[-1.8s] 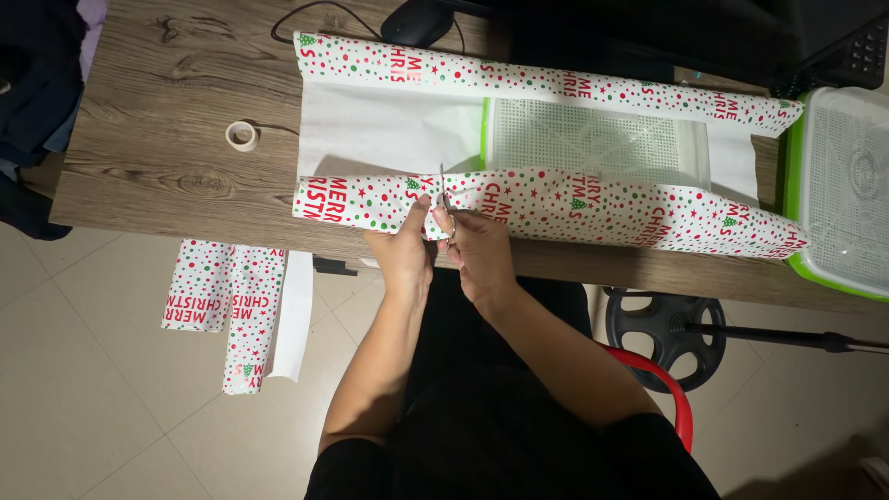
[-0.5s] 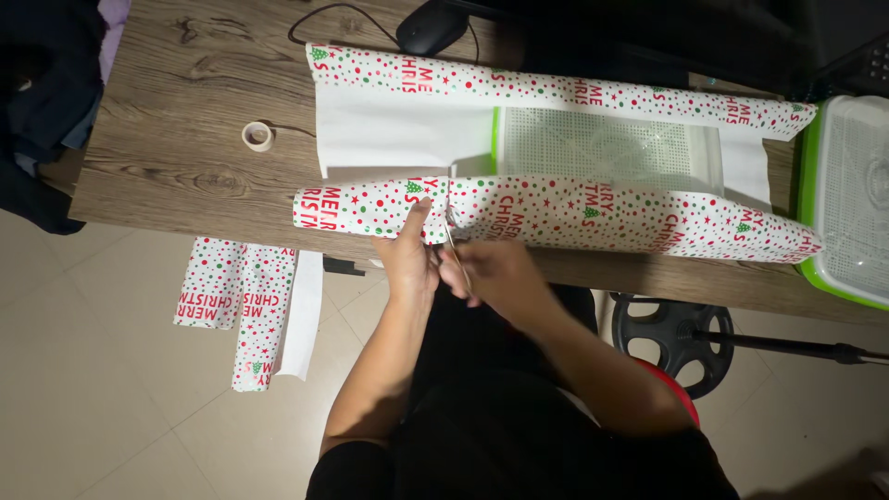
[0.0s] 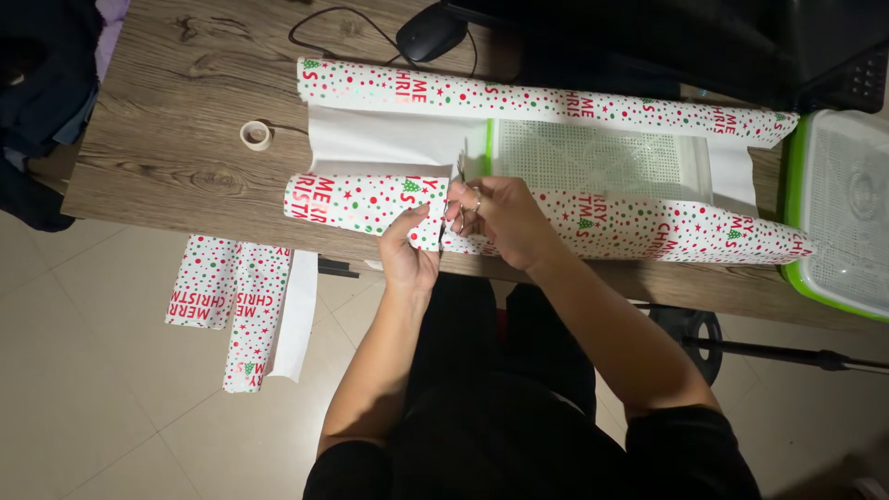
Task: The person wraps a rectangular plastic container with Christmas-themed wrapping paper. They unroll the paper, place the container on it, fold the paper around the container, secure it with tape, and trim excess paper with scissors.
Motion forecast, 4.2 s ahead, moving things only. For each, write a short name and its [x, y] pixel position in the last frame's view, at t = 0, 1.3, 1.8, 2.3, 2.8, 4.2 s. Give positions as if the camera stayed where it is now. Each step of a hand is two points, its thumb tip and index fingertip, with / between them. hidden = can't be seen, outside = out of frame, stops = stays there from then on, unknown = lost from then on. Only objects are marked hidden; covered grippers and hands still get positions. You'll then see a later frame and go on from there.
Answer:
small metal scissors: [464, 187] [454, 202] [452, 189] [452, 179] [451, 168] [446, 160]
Christmas wrapping paper offcut: [364, 199] [373, 181] [373, 182] [370, 184] [371, 184] [332, 163]
left hand: [421, 207]/[433, 198] [413, 182]/[413, 184] [413, 186]/[409, 182] [412, 186]/[401, 180] [414, 188]/[400, 178] [443, 121]/[425, 72]
right hand: [454, 186]/[446, 201] [439, 200]/[439, 209] [437, 191]/[443, 196] [435, 178]/[439, 187] [433, 168]/[443, 177] [439, 168]/[442, 163]

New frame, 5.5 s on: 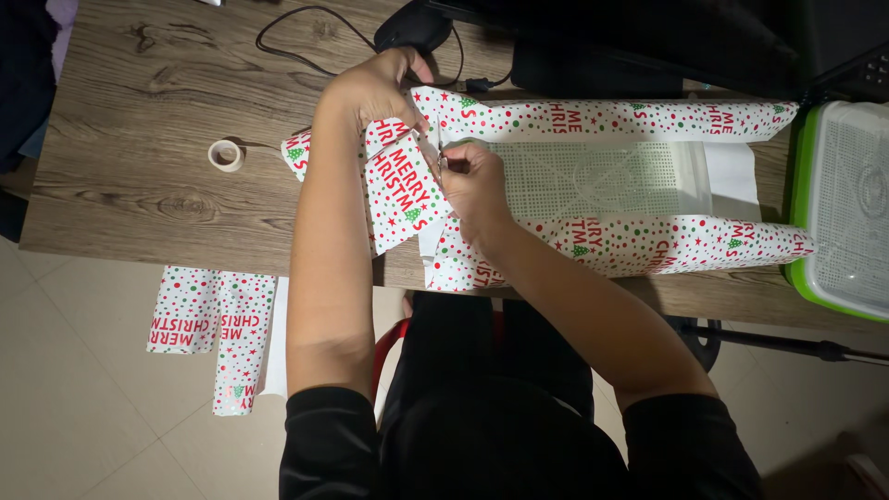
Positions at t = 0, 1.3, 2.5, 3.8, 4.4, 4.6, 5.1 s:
small metal scissors: [442, 153] [445, 141] [447, 136] [454, 110] [445, 96] [443, 102] [447, 109]
large Christmas wrapping paper sheet: [600, 246] [607, 247] [590, 247] [573, 252] [568, 248] stops
left hand: [417, 128]/[428, 84] [430, 120]/[427, 73] [427, 108]/[417, 90] [418, 120]/[411, 108] [413, 110]/[414, 104] [409, 108]/[408, 102] [409, 126]/[403, 103]
right hand: [429, 164]/[434, 158] [425, 142]/[436, 156] [432, 142]/[438, 149] [440, 86]/[445, 127] [436, 71]/[440, 98] [435, 87]/[440, 104] [437, 83]/[443, 119]

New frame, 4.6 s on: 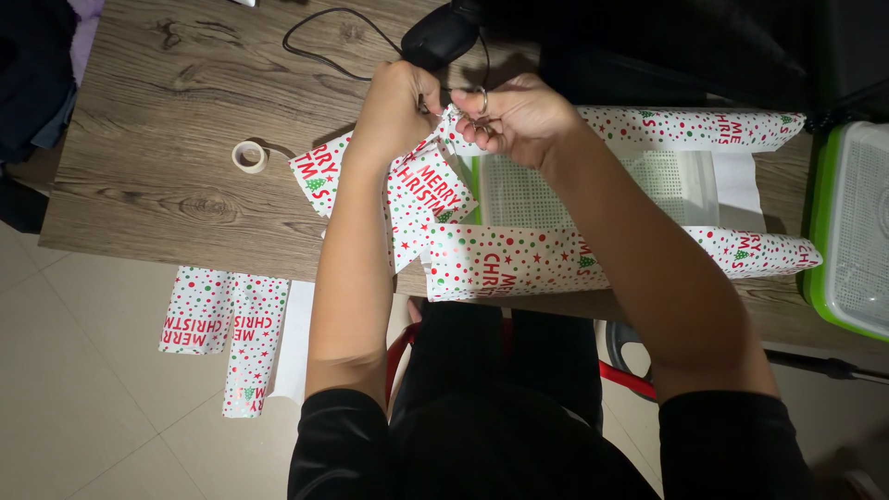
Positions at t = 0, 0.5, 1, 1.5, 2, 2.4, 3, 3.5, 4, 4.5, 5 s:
small metal scissors: [467, 111] [472, 118] [463, 126] [462, 128] [490, 101] [450, 123] [441, 120] [441, 122] [433, 120] [497, 131] [602, 150]
large Christmas wrapping paper sheet: [583, 260] [581, 261] [574, 266] [574, 268] [587, 266] [574, 267] [569, 268] [566, 267] [568, 270] [568, 271] [599, 276]
Christmas wrapping paper offcut: [410, 190] [404, 190] [316, 169] [315, 141] [315, 136] [313, 120] [306, 107] [314, 104] [294, 126] [296, 112] [316, 109]
left hand: [431, 115]/[431, 109] [430, 133]/[425, 110] [426, 125]/[432, 111] [414, 125]/[433, 125] [412, 119]/[429, 110] [408, 121]/[425, 120] [409, 118]/[421, 125] [410, 129]/[421, 135] [385, 122]/[400, 121] [398, 115]/[418, 106] [437, 108]/[447, 51]
right hand: [460, 95]/[463, 112] [462, 92]/[466, 127] [459, 93]/[456, 142] [454, 102]/[451, 123] [505, 143]/[510, 103] [476, 116]/[463, 96] [470, 139]/[454, 111] [462, 146]/[454, 115] [464, 132]/[449, 111] [462, 137]/[455, 124] [565, 177]/[598, 173]

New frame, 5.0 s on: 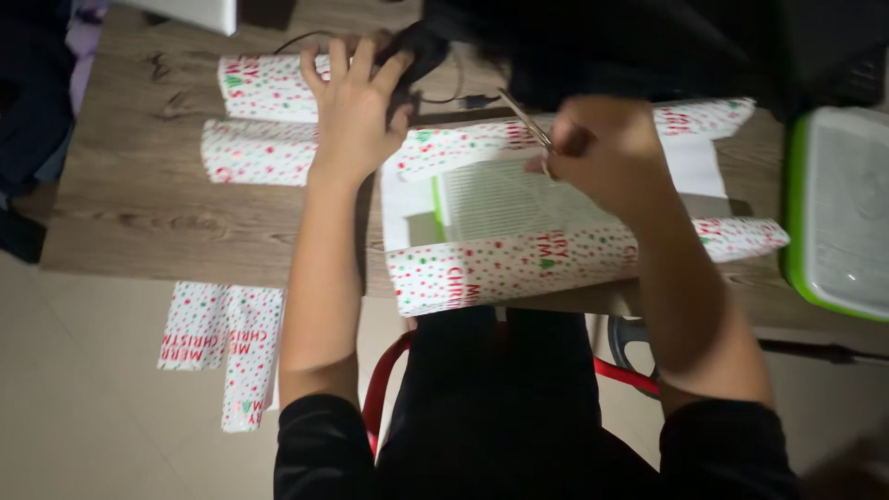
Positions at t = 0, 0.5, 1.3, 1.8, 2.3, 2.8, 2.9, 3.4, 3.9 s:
small metal scissors: [535, 131] [746, 212] [762, 283] [756, 264] [796, 272] stops
large Christmas wrapping paper sheet: [576, 258] [554, 260] [539, 253] [520, 251] [496, 245] [490, 246] [491, 246] [488, 249] [476, 246]
Christmas wrapping paper offcut: [281, 121] [309, 126] stops
green and white plastic container: [542, 197] [545, 198] [561, 193] stops
left hand: [406, 110]/[407, 54] [480, 183]/[506, 141] [529, 262]/[599, 224] [532, 281]/[591, 246] [590, 279]/[613, 253] [610, 298]/[617, 250] [607, 294]/[621, 256] [586, 295]/[618, 260] [594, 299]/[601, 262]
right hand: [534, 165]/[565, 157] [705, 224]/[718, 222] [720, 275]/[735, 268] [709, 270]/[720, 258] [676, 298]/[705, 261] [672, 285]/[699, 251] [675, 282]/[703, 247] [651, 269]/[659, 251] [622, 276]/[622, 267]

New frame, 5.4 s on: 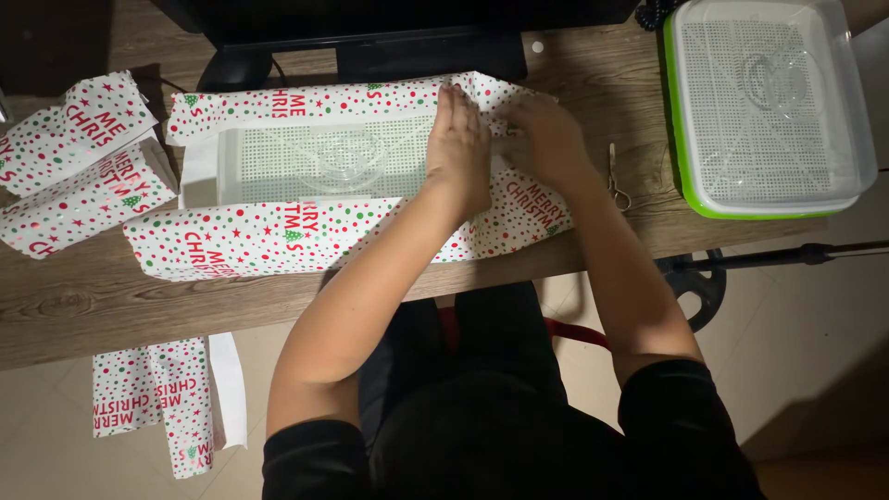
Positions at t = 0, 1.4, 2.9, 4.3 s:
large Christmas wrapping paper sheet: [340, 233] [325, 238] stops
left hand: [476, 179]/[476, 105] [470, 136]/[471, 133] [473, 136]/[477, 113] [472, 148]/[471, 119]
right hand: [509, 152]/[503, 117] [513, 156]/[502, 142] [491, 205]/[473, 157] [527, 137]/[511, 114]

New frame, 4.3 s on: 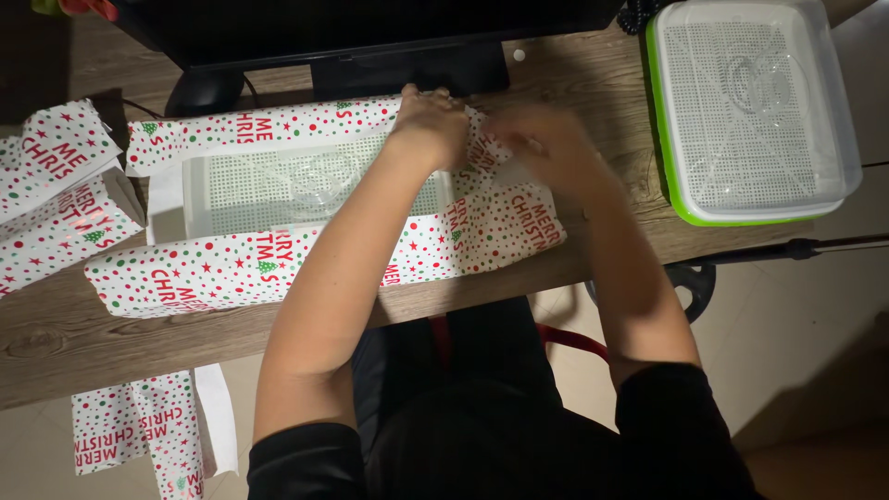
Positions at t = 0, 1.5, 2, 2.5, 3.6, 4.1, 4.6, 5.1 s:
large Christmas wrapping paper sheet: [303, 261] [298, 266] [302, 267] [322, 262] [337, 273] [336, 277] [322, 283] [320, 282]
left hand: [453, 159]/[452, 129] [456, 178]/[454, 175] [469, 170]/[465, 165] [472, 257]/[463, 242] [507, 270]/[494, 258] [513, 288]/[505, 269] [467, 270]/[457, 238] [465, 262]/[456, 238]
right hand: [508, 147]/[491, 124] [495, 166]/[484, 149] [467, 265]/[462, 227] [476, 272]/[456, 232] [571, 217]/[570, 186] [540, 222]/[525, 208] [470, 256]/[474, 197] [511, 203]/[489, 169]

